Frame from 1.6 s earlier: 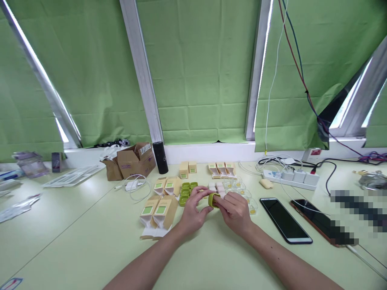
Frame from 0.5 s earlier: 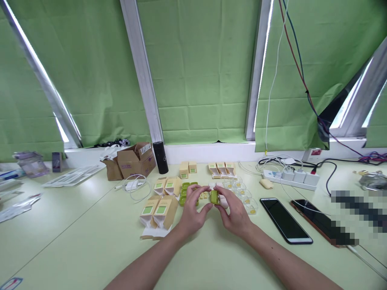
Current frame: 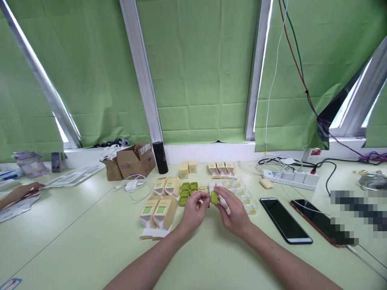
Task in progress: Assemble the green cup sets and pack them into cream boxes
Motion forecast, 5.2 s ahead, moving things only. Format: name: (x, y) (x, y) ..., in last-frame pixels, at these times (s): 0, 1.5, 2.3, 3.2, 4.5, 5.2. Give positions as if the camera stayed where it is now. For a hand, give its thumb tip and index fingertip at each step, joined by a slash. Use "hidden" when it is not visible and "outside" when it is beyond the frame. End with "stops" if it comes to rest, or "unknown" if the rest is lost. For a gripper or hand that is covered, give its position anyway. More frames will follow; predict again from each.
left hand: (210, 198)/(210, 201) (211, 197)/(209, 201) (211, 196)/(209, 200) (206, 193)/(205, 196) (212, 203)/(211, 190) (211, 203)/(212, 191)
right hand: (220, 204)/(215, 190) (220, 204)/(214, 191) (221, 203)/(215, 191) (221, 202)/(216, 189) (219, 203)/(213, 198) (219, 204)/(210, 196)

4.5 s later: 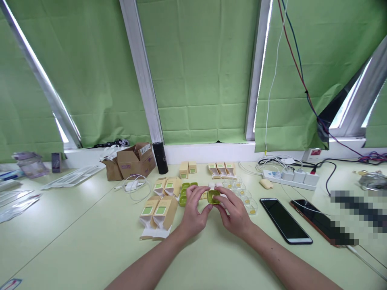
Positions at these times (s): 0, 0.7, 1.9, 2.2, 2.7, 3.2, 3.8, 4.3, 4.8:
green cap with yellow loop: (213, 197) (213, 197) (213, 197) (213, 197) (213, 196) (215, 196) (215, 201) (206, 192) (203, 190)
left hand: (212, 204)/(211, 190) (211, 203)/(212, 191) (211, 203)/(212, 191) (211, 203)/(212, 191) (211, 203)/(210, 190) (210, 203)/(212, 190) (213, 206)/(215, 193) (209, 199)/(203, 187) (207, 198)/(202, 184)
right hand: (219, 204)/(212, 199) (219, 204)/(210, 196) (219, 204)/(211, 198) (219, 204)/(210, 197) (218, 204)/(211, 198) (222, 196)/(219, 199) (221, 195)/(220, 203) (225, 197)/(222, 197) (228, 207)/(223, 199)

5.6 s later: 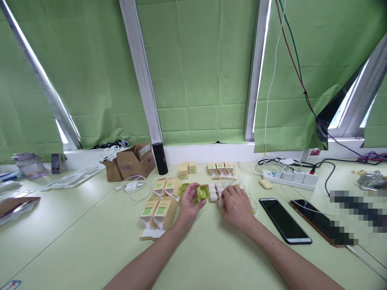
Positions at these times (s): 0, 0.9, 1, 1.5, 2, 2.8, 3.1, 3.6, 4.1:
green cap with yellow loop: (203, 192) (204, 193) (204, 193) (205, 193) (204, 193) (208, 196) (209, 197) stops
small white insert: (221, 201) (220, 192) (219, 193) (221, 194) (220, 196) (216, 196) stops
left hand: (208, 200)/(200, 187) (206, 201)/(203, 186) (206, 201)/(203, 186) (207, 201)/(203, 186) (204, 201)/(203, 187) (207, 204)/(208, 190) (208, 206)/(209, 191) (209, 207)/(209, 192) (210, 207)/(209, 195)
right hand: (227, 205)/(223, 200) (223, 193)/(220, 189) (223, 194)/(220, 190) (221, 198)/(221, 190) (217, 194)/(216, 194) (215, 197)/(215, 194) (214, 198)/(214, 196) (215, 195)/(213, 191) (216, 195)/(213, 191)

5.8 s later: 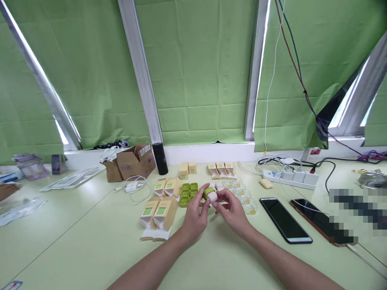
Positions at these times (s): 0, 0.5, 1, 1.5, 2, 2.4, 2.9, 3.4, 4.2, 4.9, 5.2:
left hand: (209, 199)/(208, 184) (212, 200)/(213, 189) (213, 199)/(213, 191) (214, 199)/(212, 192) (214, 201)/(214, 191) (217, 202)/(214, 191) (216, 202)/(214, 192) (217, 203)/(214, 192) stops
right hand: (212, 202)/(214, 199) (214, 204)/(209, 195) (215, 204)/(208, 194) (216, 204)/(208, 195) (215, 204)/(210, 193) (217, 205)/(210, 194) (217, 205)/(210, 195) (217, 205)/(210, 195) (218, 204)/(210, 196) stops

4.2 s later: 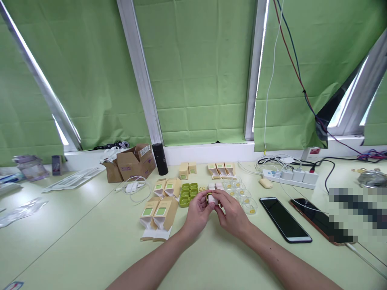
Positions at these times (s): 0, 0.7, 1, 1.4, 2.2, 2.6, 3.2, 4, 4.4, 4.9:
green cap with yellow loop: (209, 196) (209, 196) (209, 196) (209, 196) (212, 199) (213, 197) (214, 196) (210, 193) (206, 194) (200, 190)
small white insert: (212, 199) (212, 199) (213, 200) (212, 200) (211, 196) (215, 190) (215, 190) (212, 192) (211, 193) (205, 190)
left hand: (217, 203)/(214, 192) (217, 204)/(214, 190) (217, 205)/(214, 191) (217, 204)/(214, 191) (214, 200)/(211, 186) (206, 194)/(206, 188) (207, 202)/(213, 191) (212, 199)/(207, 186) (207, 191)/(211, 196) (202, 188)/(206, 193)
right hand: (218, 204)/(210, 196) (217, 206)/(210, 196) (218, 206)/(210, 199) (218, 205)/(210, 199) (217, 204)/(212, 190) (216, 197)/(219, 187) (219, 191)/(216, 190) (222, 190)/(217, 199) (221, 190)/(218, 198) (238, 188)/(237, 189)

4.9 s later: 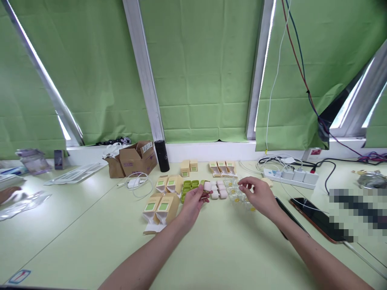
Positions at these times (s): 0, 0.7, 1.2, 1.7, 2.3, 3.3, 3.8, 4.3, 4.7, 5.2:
small white insert: (208, 186) (209, 187) (208, 186) (205, 185) (205, 186) (209, 188) (211, 191) (212, 191) (211, 192) (212, 194)
clear cup with yellow dot: (252, 207) (233, 211) (224, 199) (219, 190) (218, 194) (216, 193) (216, 194) (215, 194) (214, 195) (214, 197)
left hand: (204, 185)/(209, 189) (205, 186)/(209, 191) (205, 185)/(209, 189) (202, 184)/(206, 188) (203, 184)/(205, 187) (207, 187)/(207, 189) (210, 189)/(209, 190) (211, 189)/(210, 190) (212, 190)/(211, 189) (212, 193)/(210, 186)
right hand: (240, 186)/(239, 187) (244, 214)/(237, 215) (224, 203)/(223, 194) (225, 186)/(219, 184) (215, 198)/(218, 187) (225, 188)/(221, 188) (225, 189)/(221, 189) (224, 191)/(220, 189) (221, 193)/(219, 189) (215, 198)/(218, 190)

